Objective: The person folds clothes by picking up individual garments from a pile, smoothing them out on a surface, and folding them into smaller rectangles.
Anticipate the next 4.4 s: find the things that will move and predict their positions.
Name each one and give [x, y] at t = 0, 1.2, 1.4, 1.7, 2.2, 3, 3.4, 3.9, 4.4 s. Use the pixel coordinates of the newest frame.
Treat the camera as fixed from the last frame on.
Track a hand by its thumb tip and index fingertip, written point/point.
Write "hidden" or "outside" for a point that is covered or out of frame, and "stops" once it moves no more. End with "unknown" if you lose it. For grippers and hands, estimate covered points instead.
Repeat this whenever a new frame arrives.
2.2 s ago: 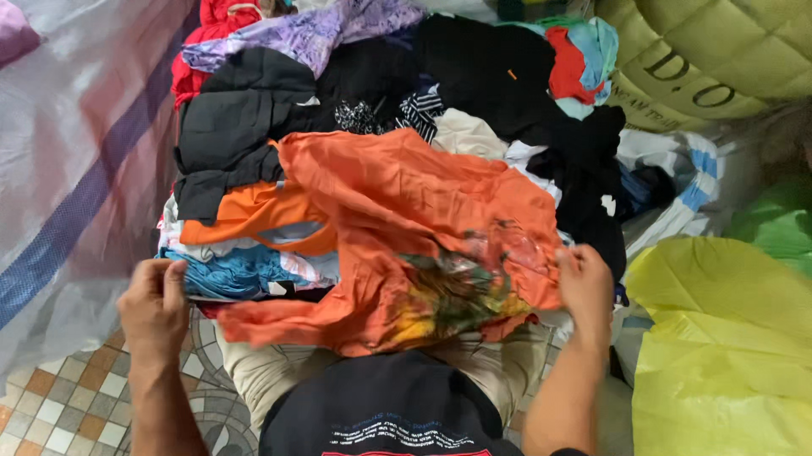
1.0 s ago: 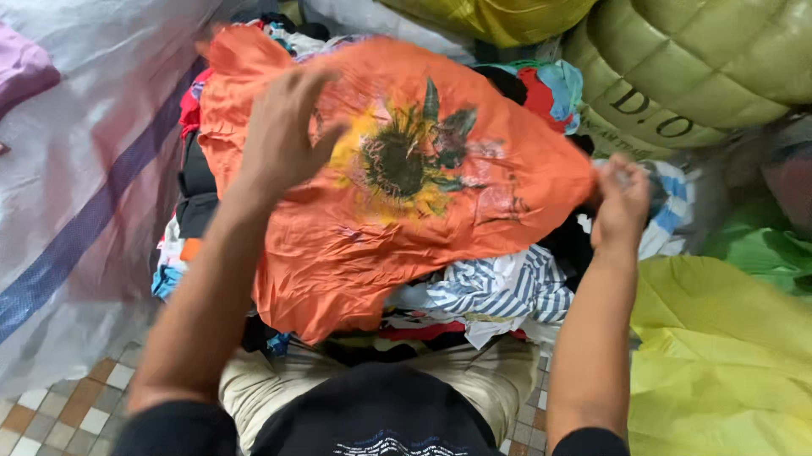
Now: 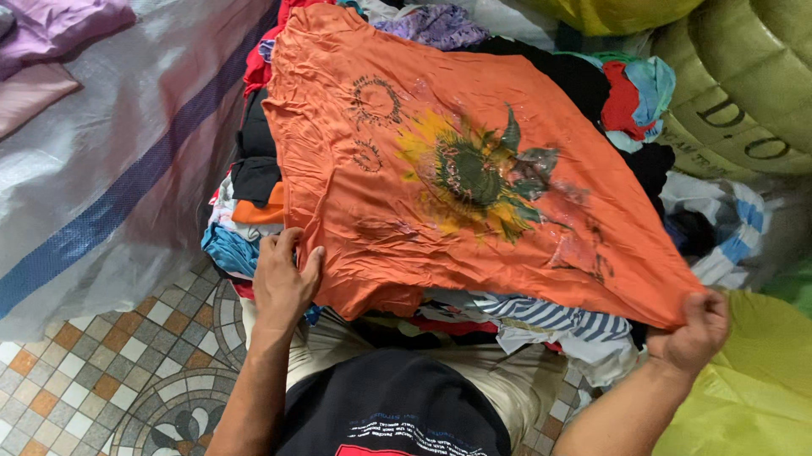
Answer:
orange sunflower-print T-shirt: [457, 177] [401, 230] [419, 233] [460, 250] [464, 190] [457, 205] stops
left hand: [320, 254]/[303, 248] [299, 134]/[259, 124] [269, 120]/[268, 127] [272, 73]/[268, 76] [402, 190]/[399, 156] [320, 217]/[287, 180] [292, 179]/[285, 186] [312, 227]/[289, 229] [289, 252]/[276, 260]
right hand: [700, 292]/[704, 299] [518, 174]/[532, 157] [623, 189]/[632, 187] [786, 247]/[765, 238] [537, 216]/[567, 187] [536, 270]/[569, 240] [572, 322]/[595, 319] [555, 337]/[558, 344] [562, 356]/[564, 354]

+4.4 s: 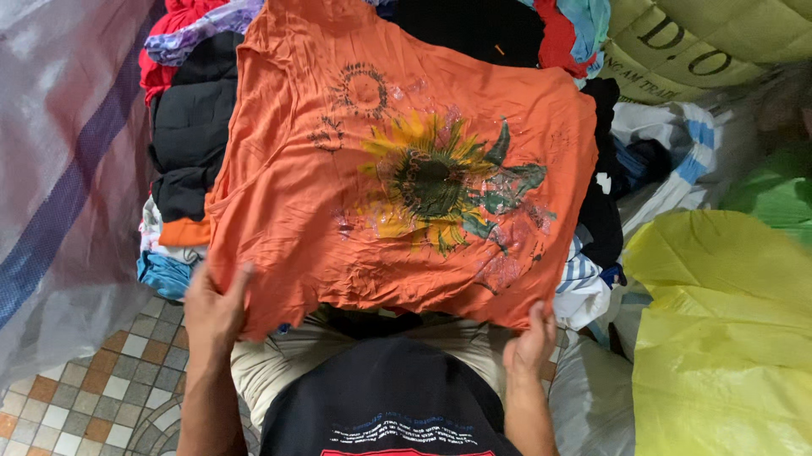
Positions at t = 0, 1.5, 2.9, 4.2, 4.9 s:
orange sunflower-print T-shirt: [403, 175] [401, 109] [387, 170] [389, 178] [393, 179]
right hand: [540, 309]/[542, 306] [793, 195]/[772, 162] [429, 277]/[434, 222] [498, 101]/[511, 57] [549, 110]/[559, 113]

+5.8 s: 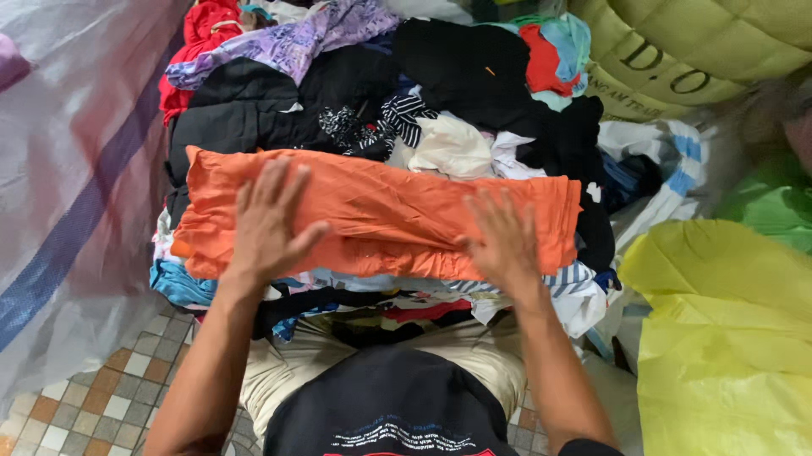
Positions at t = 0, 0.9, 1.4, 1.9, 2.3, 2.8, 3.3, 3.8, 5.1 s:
orange sunflower-print T-shirt: [381, 218] [386, 217] [386, 218] [292, 204] [303, 214] [342, 226] [313, 228] [385, 250] [654, 198]
left hand: [330, 235]/[307, 178] [318, 247]/[298, 210] [379, 302]/[382, 268] [210, 275]/[210, 245] [306, 277]/[270, 245] [387, 290]/[358, 234] [273, 263]/[305, 241] [343, 303]/[307, 257] [517, 232]/[506, 180]
right hand: [456, 244]/[473, 199] [555, 249]/[578, 253] [539, 243]/[566, 239] [298, 296]/[308, 231] [398, 225]/[431, 199] [406, 260]/[416, 222] [344, 257]/[359, 235] [382, 274]/[397, 239] [687, 204]/[696, 212]

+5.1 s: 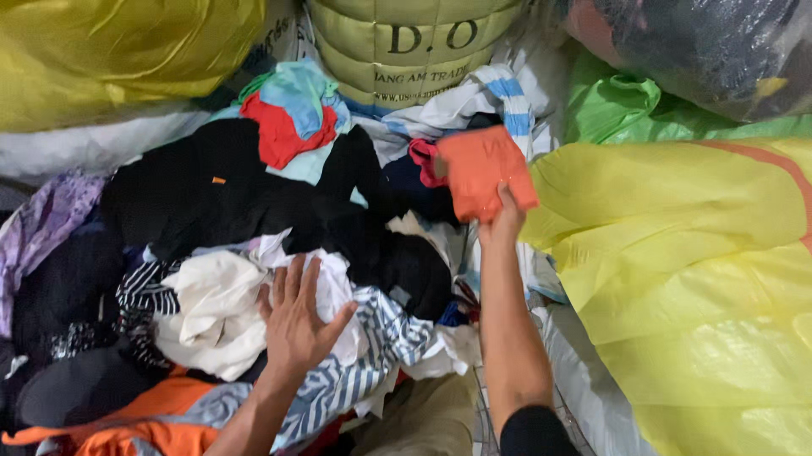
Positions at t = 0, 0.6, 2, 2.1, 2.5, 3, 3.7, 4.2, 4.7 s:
orange sunflower-print T-shirt: [486, 172] [444, 166] stops
orange tank top with gray trim: [146, 424] [146, 424] [200, 315] [197, 311] [183, 342] [207, 413] [225, 357] [235, 348] [228, 354]
left hand: [355, 314]/[317, 268] [360, 310]/[323, 263] [166, 441]/[104, 429] [190, 413]/[127, 409] outside outside outside [89, 409]/[33, 385] [32, 388]/[24, 371]
right hand: [501, 177]/[516, 177] [427, 252]/[435, 226] [280, 293]/[293, 264] [242, 340]/[246, 329] outside outside [291, 284]/[286, 276] [268, 312]/[278, 255] [213, 294]/[207, 276]

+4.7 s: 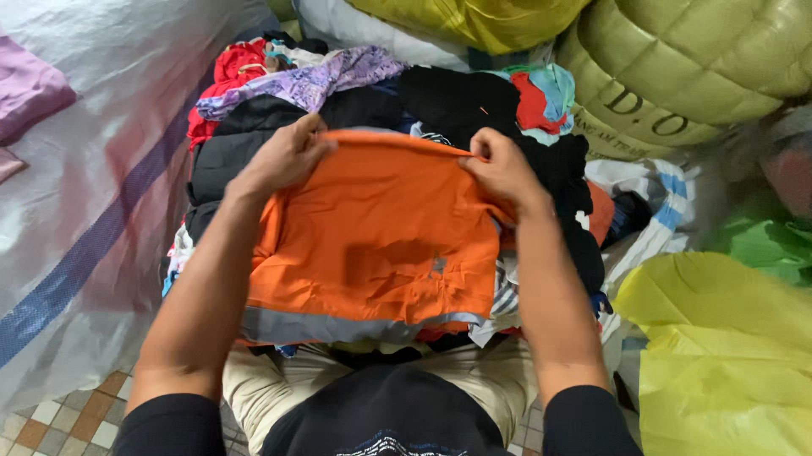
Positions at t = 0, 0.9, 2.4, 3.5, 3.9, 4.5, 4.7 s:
orange tank top with gray trim: [374, 234] [362, 171] [394, 90] [385, 207] [387, 202] [396, 204] [404, 209]
left hand: [337, 154]/[330, 143] [293, 302]/[306, 281] [50, 166]/[59, 174] [165, 236]/[161, 240] [337, 277]/[333, 240] [298, 163]/[289, 135] [325, 128]/[333, 85]
right hand: [461, 173]/[466, 160] [492, 251]/[510, 232] [770, 155]/[782, 151] [604, 266]/[613, 262] [457, 283]/[471, 249] [540, 186]/[548, 187] [533, 142]/[550, 108]

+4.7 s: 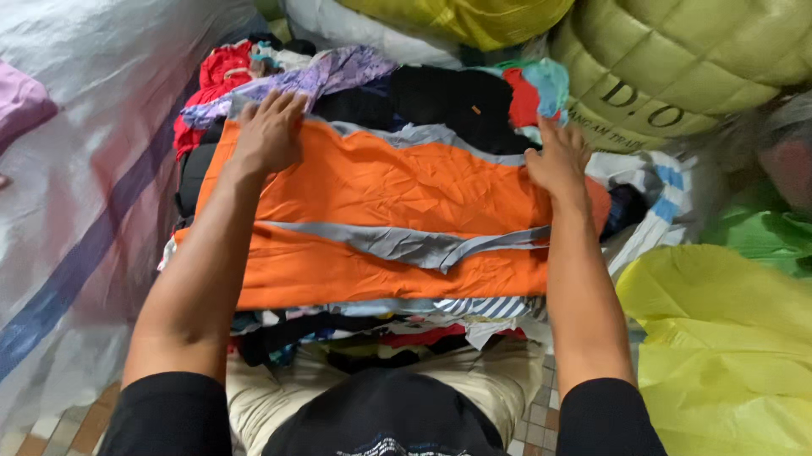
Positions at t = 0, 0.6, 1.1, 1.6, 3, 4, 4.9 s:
orange tank top with gray trim: [393, 215] [400, 248] [386, 254] [393, 255] [509, 252] [364, 312] [170, 241]
left hand: [310, 136]/[316, 91] [226, 248]/[230, 215] [206, 272]/[197, 263] [223, 263]/[198, 248] [419, 300]/[411, 266] [351, 387]/[348, 348] [253, 271]/[238, 258]
right hand: [524, 144]/[539, 109] [603, 253]/[592, 242] [426, 284]/[420, 271] [286, 316]/[285, 263] [551, 291]/[585, 280] [407, 312]/[411, 283] [150, 249]/[138, 209]

